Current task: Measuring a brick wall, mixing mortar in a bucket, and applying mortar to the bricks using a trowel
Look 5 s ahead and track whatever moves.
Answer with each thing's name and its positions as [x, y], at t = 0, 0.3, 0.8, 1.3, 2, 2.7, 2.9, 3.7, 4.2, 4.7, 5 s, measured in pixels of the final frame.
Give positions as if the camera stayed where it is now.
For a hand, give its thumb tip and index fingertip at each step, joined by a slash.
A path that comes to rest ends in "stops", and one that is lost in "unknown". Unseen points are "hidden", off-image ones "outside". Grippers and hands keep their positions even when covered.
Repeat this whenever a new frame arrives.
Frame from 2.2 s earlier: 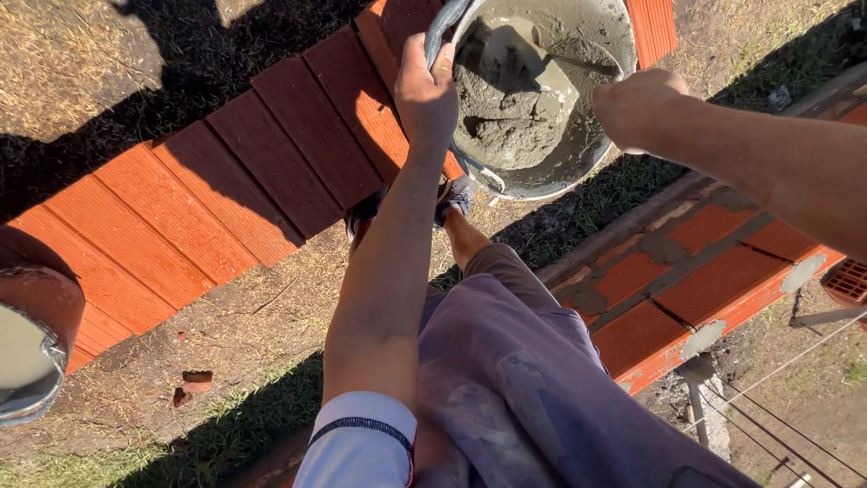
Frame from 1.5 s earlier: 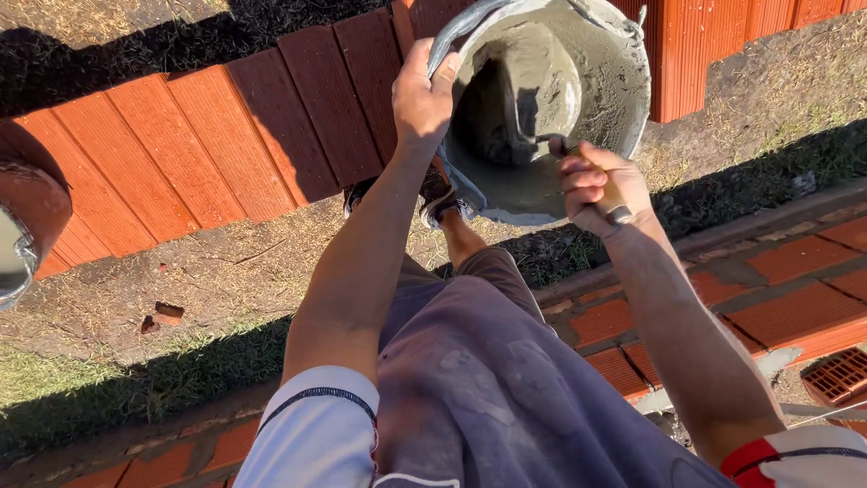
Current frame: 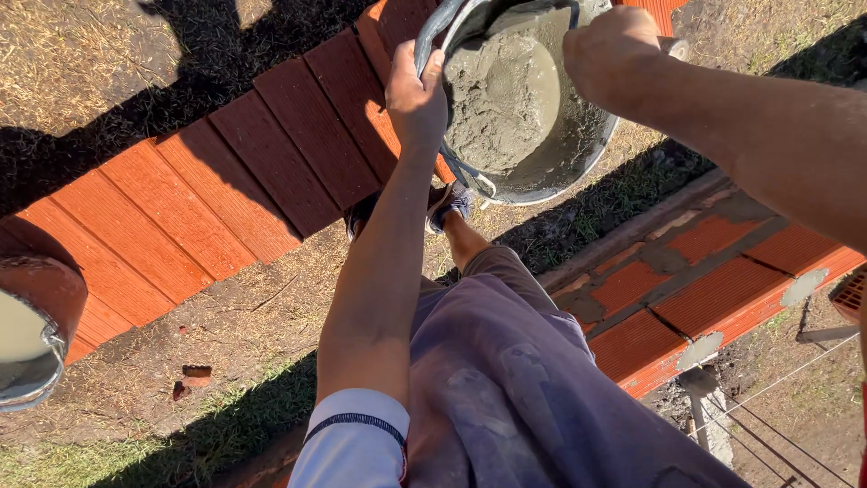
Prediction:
grey mortar bucket: [526, 98] [520, 92] [531, 71] [534, 92] [533, 93] [536, 88] [538, 88] [531, 96] [536, 93] [536, 83] [525, 70]
steel trowel with wooden handle: [558, 14] [550, 147] [496, 110] [568, 79] [569, 155] [554, 110] [547, 109] [574, 156] [537, 94] [566, 36] [529, 140]
left hand: [435, 57]/[431, 52] [430, 49]/[423, 46] [434, 43]/[430, 34] [434, 54]/[428, 44] [434, 49]/[427, 46] [435, 46]/[425, 43] [437, 49]/[425, 44] [437, 49]/[427, 41] [439, 55]/[429, 49] [438, 44]/[432, 37] [435, 39]/[423, 30]
right hand: [607, 75]/[602, 58] [587, 165]/[595, 165] [555, 111]/[540, 114] [606, 143]/[598, 137] [585, 211]/[586, 212] [584, 141]/[562, 141] [571, 150]/[550, 147] [592, 196]/[574, 196] [549, 170]/[555, 173] [598, 101]/[599, 87] [547, 157]/[557, 165]

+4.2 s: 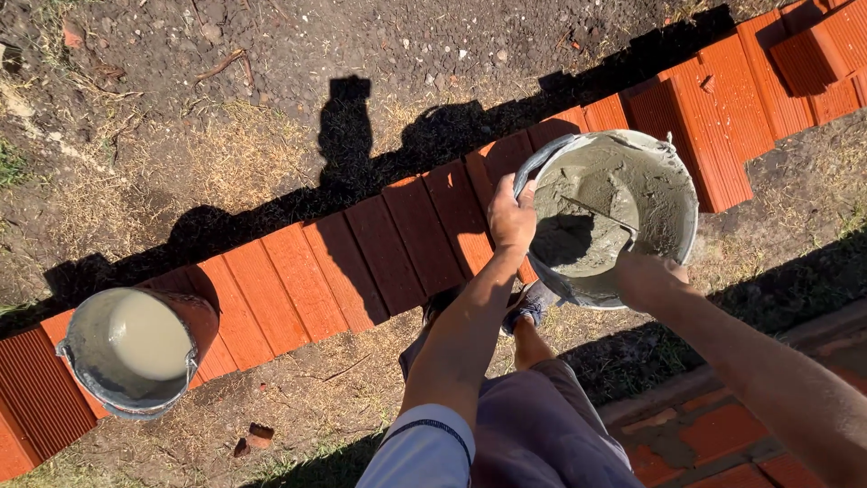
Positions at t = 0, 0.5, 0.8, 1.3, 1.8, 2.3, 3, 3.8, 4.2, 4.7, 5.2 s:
grey mortar bucket: [610, 220] [609, 212] [601, 202] [606, 194] [608, 204] [604, 200] [577, 222] outside outside outside outside
steel trowel with wooden handle: [612, 221] [637, 180] [603, 256] [636, 226] [658, 207] [642, 181] [703, 301] outside outside outside outside
left hand: [531, 186]/[523, 182] [531, 179]/[527, 174] [529, 176]/[520, 169] [529, 172]/[528, 166] [529, 175]/[524, 170] [528, 172]/[520, 170] [528, 180]/[513, 196] outside outside outside outside
right hand: [623, 285]/[629, 289] [667, 231]/[668, 220] [619, 272]/[629, 280] [650, 252]/[651, 260] [682, 265]/[692, 272] [659, 254]/[657, 255] [678, 372]/[690, 363] outside outside outside outside

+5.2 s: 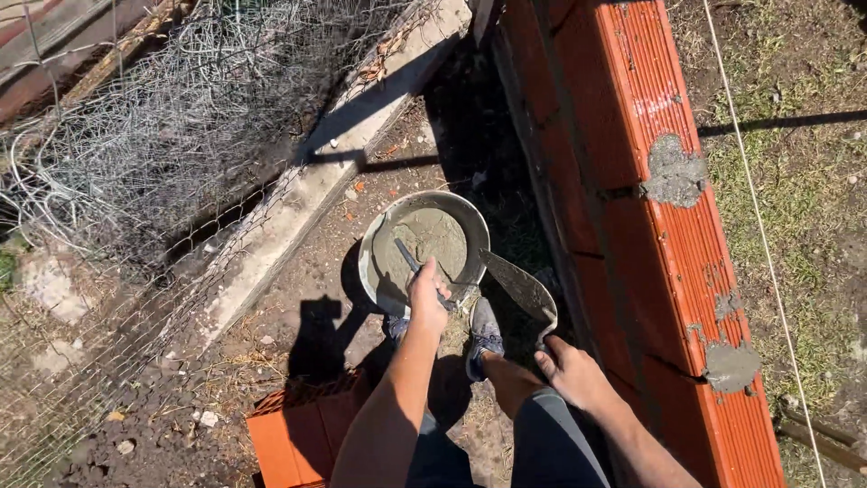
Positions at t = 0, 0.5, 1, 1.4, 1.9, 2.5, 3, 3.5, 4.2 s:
grey mortar bucket: [425, 253] [420, 208] [441, 204] [437, 215] [441, 204] [443, 205] [466, 149] [452, 106] [415, 70]
steel trowel with wooden handle: [528, 297] [464, 225] [440, 228] [462, 207] [462, 239] [481, 213] [556, 102] outside outside
left hand: [434, 262]/[439, 273] [400, 242]/[397, 244] [399, 252]/[395, 237] [398, 257]/[389, 231] [415, 245]/[404, 221] [415, 245]/[399, 231] [408, 207]/[385, 186] [406, 143]/[379, 127] [350, 108]/[348, 89]
right hand: [539, 359]/[550, 365] [474, 262]/[478, 271] [473, 253]/[466, 243] [476, 230]/[488, 230] [466, 251]/[477, 259] [504, 234]/[514, 247] [584, 153]/[577, 175] outside outside

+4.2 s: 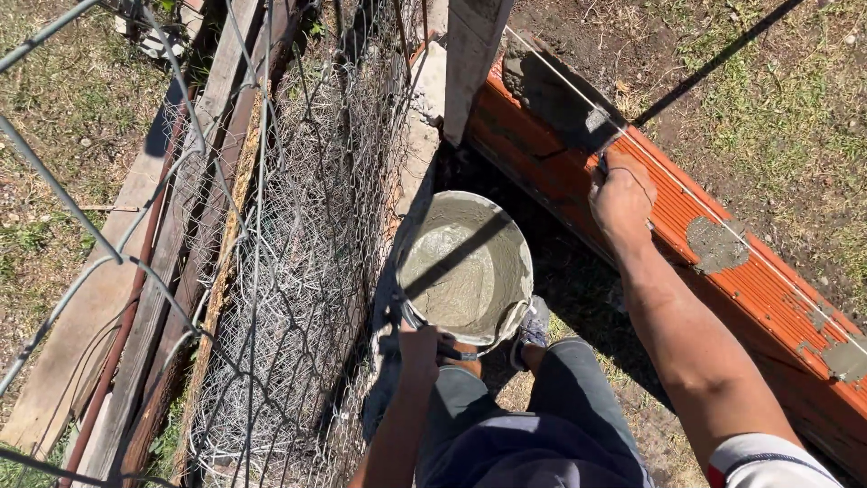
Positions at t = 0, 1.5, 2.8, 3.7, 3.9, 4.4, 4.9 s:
grey mortar bucket: [465, 271] [575, 317] [541, 273] [600, 375] [606, 343] [606, 318] [592, 329]
steel trowel with wooden handle: [583, 117] [598, 344] [581, 247] [617, 401] [635, 349] [723, 227] [732, 264]
left hand: [443, 337]/[426, 313] [536, 393]/[492, 347] [496, 332]/[467, 291] [556, 443]/[518, 398] [563, 413]/[518, 374] [568, 382]/[529, 345] [560, 393]/[522, 356]
right hand: [591, 173]/[603, 164] [626, 370]/[623, 372] [631, 305]/[628, 289] [644, 427]/[654, 435] [688, 387]/[691, 394] [724, 280]/[728, 272] [729, 334]/[738, 322]

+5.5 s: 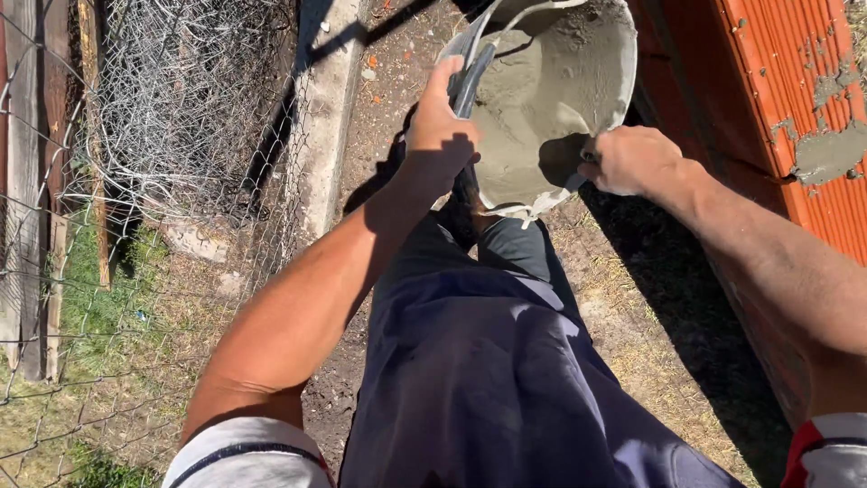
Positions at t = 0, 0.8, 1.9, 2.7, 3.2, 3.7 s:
grey mortar bucket: [545, 102] [523, 73] [511, 39] outside outside outside
steel trowel with wooden handle: [580, 133] [575, 101] outside outside outside outside
left hand: [458, 148]/[463, 65] [429, 151]/[402, 108] [442, 113]/[411, 79] [393, 77]/[358, 54] [447, 98]/[414, 86] [449, 86]/[415, 69]
right hand: [596, 174]/[611, 177] [608, 165]/[608, 165] [672, 106]/[697, 81] outside outside outside

